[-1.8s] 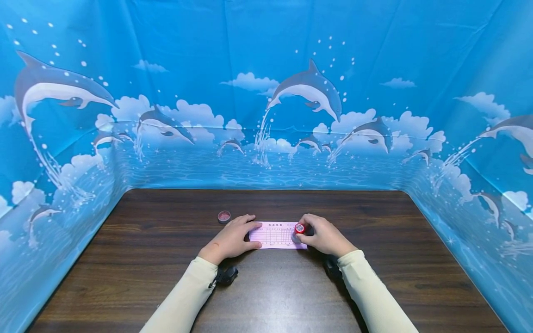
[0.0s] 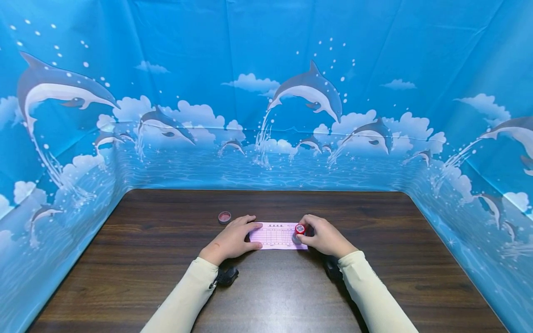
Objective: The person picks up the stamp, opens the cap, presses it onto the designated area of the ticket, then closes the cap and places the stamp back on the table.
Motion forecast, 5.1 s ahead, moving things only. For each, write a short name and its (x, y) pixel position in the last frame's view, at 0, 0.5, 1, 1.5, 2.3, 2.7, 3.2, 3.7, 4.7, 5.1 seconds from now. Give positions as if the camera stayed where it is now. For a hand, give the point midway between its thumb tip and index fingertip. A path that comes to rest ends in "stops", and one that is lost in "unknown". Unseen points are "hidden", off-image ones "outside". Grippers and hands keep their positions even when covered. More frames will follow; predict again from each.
red and gray stamp: (299, 233) (299, 233) (299, 232) (299, 232) (299, 233) (299, 232) (299, 232) (304, 224) (303, 216) (302, 217)

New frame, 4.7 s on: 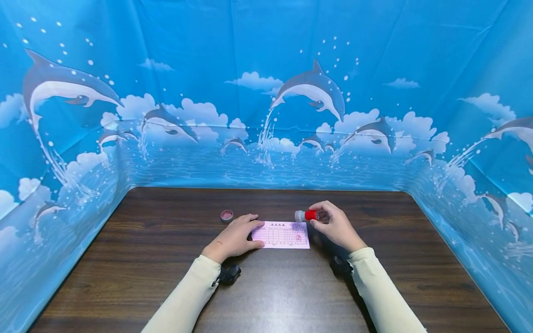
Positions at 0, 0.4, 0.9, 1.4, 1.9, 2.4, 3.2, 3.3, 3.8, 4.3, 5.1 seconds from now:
red and gray stamp: (306, 216) (305, 216) (304, 215) (303, 215) (303, 216) (299, 215) (289, 216) (289, 216) stops
round gray stamp cap: (227, 216) (227, 216) (227, 215) (227, 215) (228, 215) (243, 210) (262, 214) (263, 214) (267, 214) stops
left hand: (258, 233) (258, 233) (241, 214) (222, 215) (224, 215) (241, 210) (258, 216) (260, 216) (264, 216) (265, 220) (266, 220)
right hand: (304, 217) (303, 218) (302, 217) (303, 218) (302, 218) (297, 217) (288, 218) (288, 218) (287, 218) stops

